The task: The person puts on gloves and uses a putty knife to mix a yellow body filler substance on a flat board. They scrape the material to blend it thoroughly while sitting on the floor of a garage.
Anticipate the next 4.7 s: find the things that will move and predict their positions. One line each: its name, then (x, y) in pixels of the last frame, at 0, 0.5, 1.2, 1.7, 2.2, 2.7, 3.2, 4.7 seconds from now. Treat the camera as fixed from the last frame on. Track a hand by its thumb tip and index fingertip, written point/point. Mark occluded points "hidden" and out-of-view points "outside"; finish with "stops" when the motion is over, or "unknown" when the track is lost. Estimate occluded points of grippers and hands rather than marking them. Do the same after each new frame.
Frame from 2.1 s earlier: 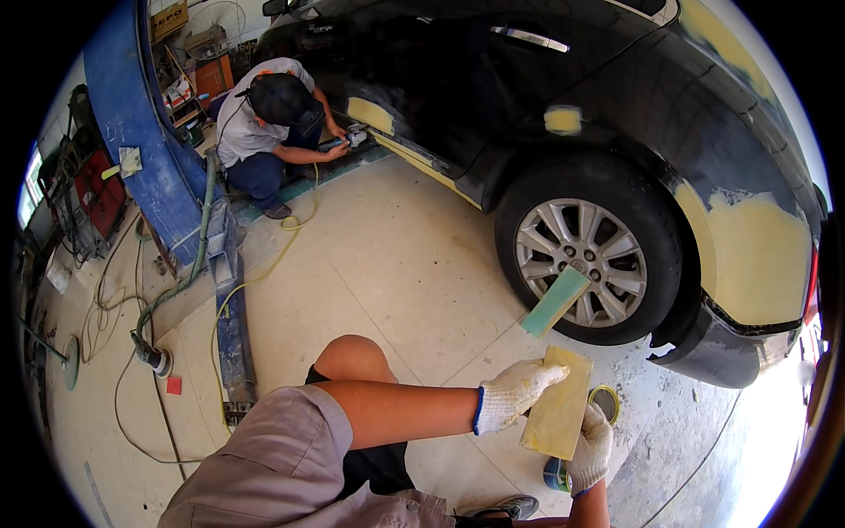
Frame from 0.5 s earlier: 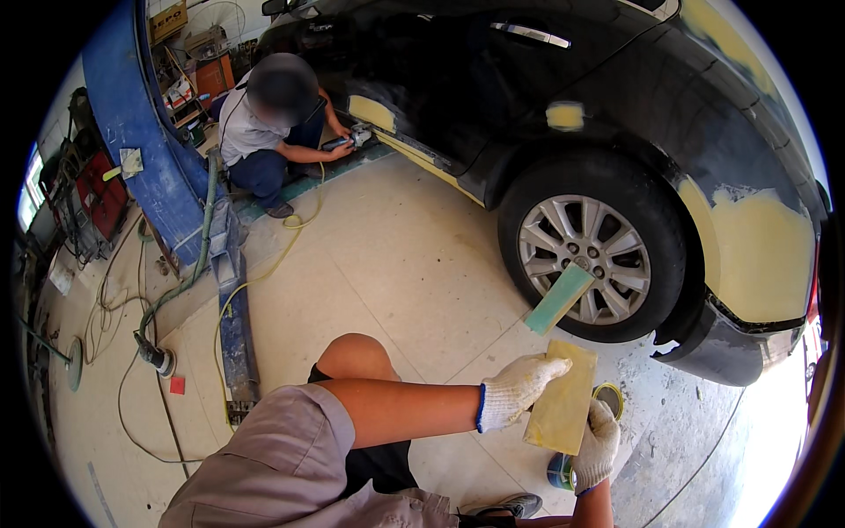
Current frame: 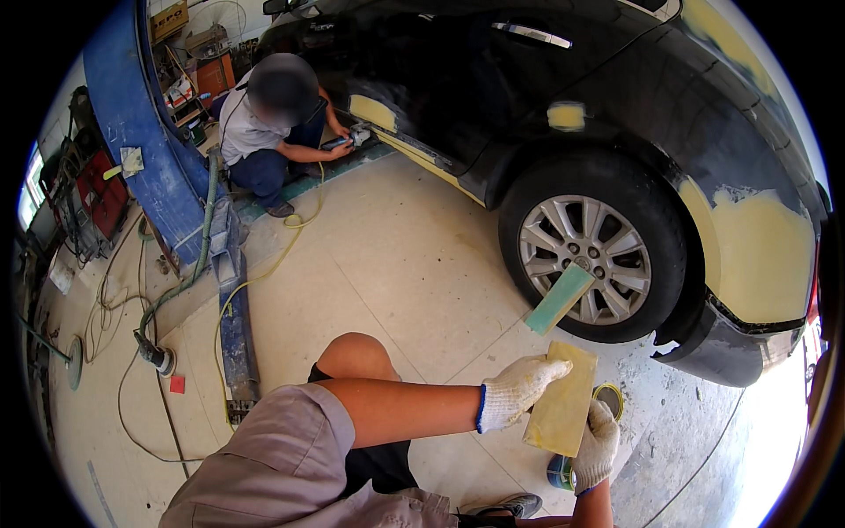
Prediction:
yellow rectangular mixing board: (561, 399) (562, 395) (558, 393) (556, 390) (558, 393) (533, 392) (571, 385) (560, 381)
wide metal putty knife: hidden (599, 404) (599, 396) (600, 398) (607, 397) (621, 391) (620, 391) (591, 411)
left hand: (567, 367)/(573, 371) (567, 363)/(573, 367) (560, 353)/(578, 366) (562, 349)/(575, 360) (569, 348)/(578, 361) (566, 359)/(566, 367) (569, 393)/(583, 371) (570, 345)/(581, 353)
right hand: (573, 413)/(572, 401) (589, 409)/(588, 391) (600, 414)/(606, 389) (602, 417)/(608, 392) (609, 415)/(614, 392) (617, 405)/(622, 380) (610, 409)/(620, 382) (601, 412)/(600, 395)

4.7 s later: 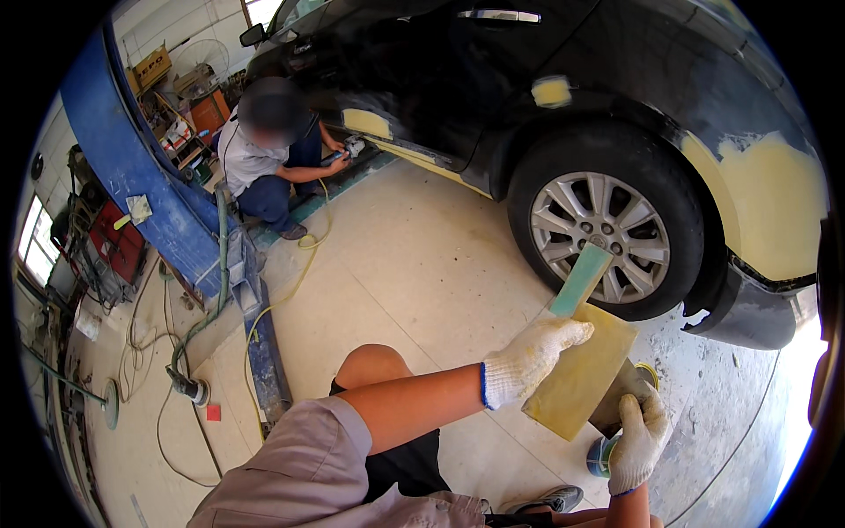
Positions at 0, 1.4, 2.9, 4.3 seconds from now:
yellow rectangular mixing board: (580, 371) (579, 403) (579, 405) (565, 372)
left hand: (586, 332)/(600, 338) (598, 366)/(604, 374) (597, 371)/(602, 380) (566, 336)/(580, 344)

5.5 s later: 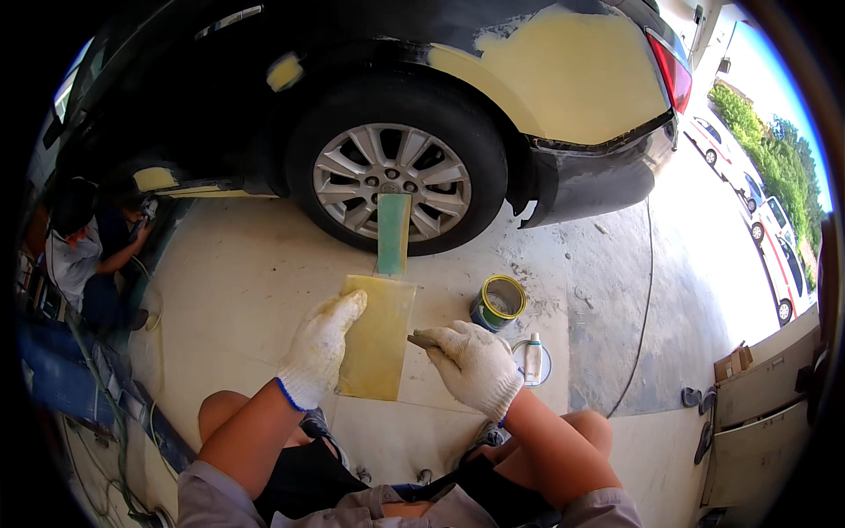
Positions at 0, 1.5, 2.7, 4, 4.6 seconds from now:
yellow rectangular mixing board: (374, 338) (372, 333) (373, 297) (409, 356) (404, 331)
wide metal putty knife: (425, 341) (427, 348) (465, 306) (463, 319) (478, 312)
left hand: (354, 294)/(373, 296) (350, 297)/(381, 297) (359, 320)/(361, 296) (412, 366)/(419, 320) (391, 351)/(396, 325)
right hand: (440, 352)/(431, 337) (436, 354)/(437, 326) (479, 306)/(471, 288) (474, 322)/(467, 294) (487, 314)/(485, 287)

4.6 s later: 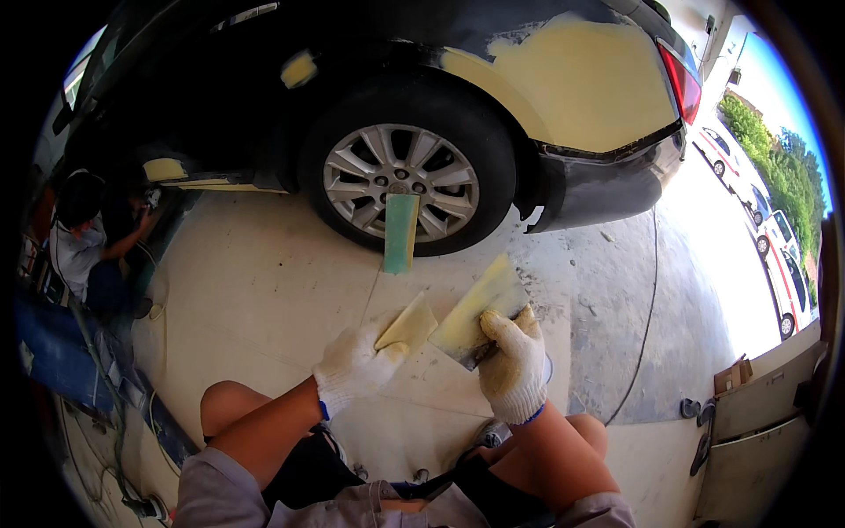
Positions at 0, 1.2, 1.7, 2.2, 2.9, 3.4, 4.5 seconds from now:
yellow rectangular mixing board: (407, 330) (401, 327) (424, 330) (421, 350) (432, 343) (432, 350) (425, 342)
wide metal putty knife: (481, 314) (431, 312) (465, 328) (461, 334) (471, 323) (476, 325) (483, 317)
left hand: (393, 349)/(399, 323) (400, 342)/(405, 301) (398, 360)/(437, 337) (423, 337)/(434, 326) (441, 369)/(447, 329) (438, 370)/(444, 321) (432, 363)/(436, 316)
right hand: (490, 317)/(489, 290) (446, 334)/(450, 296) (456, 325)/(442, 310) (456, 338)/(440, 320) (483, 316)/(478, 297) (486, 316)/(477, 298) (491, 311)/(484, 295)

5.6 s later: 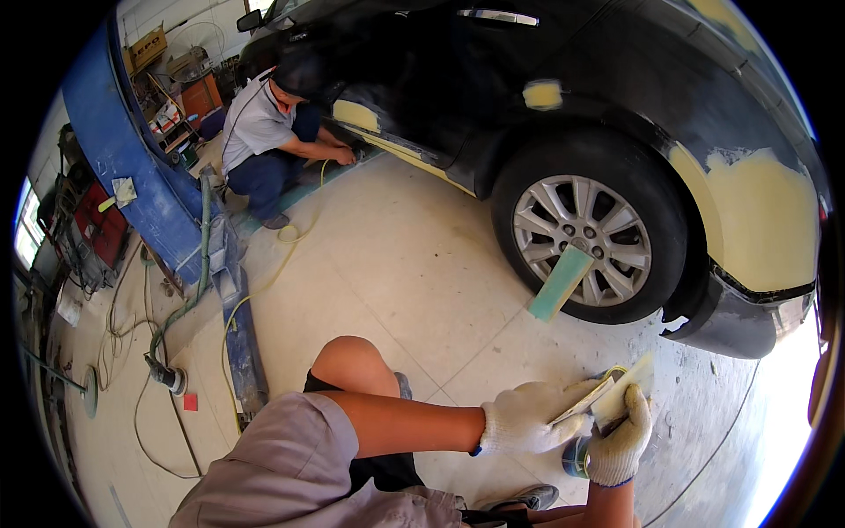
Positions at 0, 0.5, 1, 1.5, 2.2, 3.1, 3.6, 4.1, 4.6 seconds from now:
wide metal putty knife: (623, 395) (617, 395) (619, 394) (611, 394) stops
left hand: (576, 420)/(601, 381) (576, 418)/(603, 378) (575, 419)/(592, 388) (570, 421)/(591, 383) (570, 425)/(587, 394) (565, 426)/(574, 406) (564, 428)/(582, 399) stops

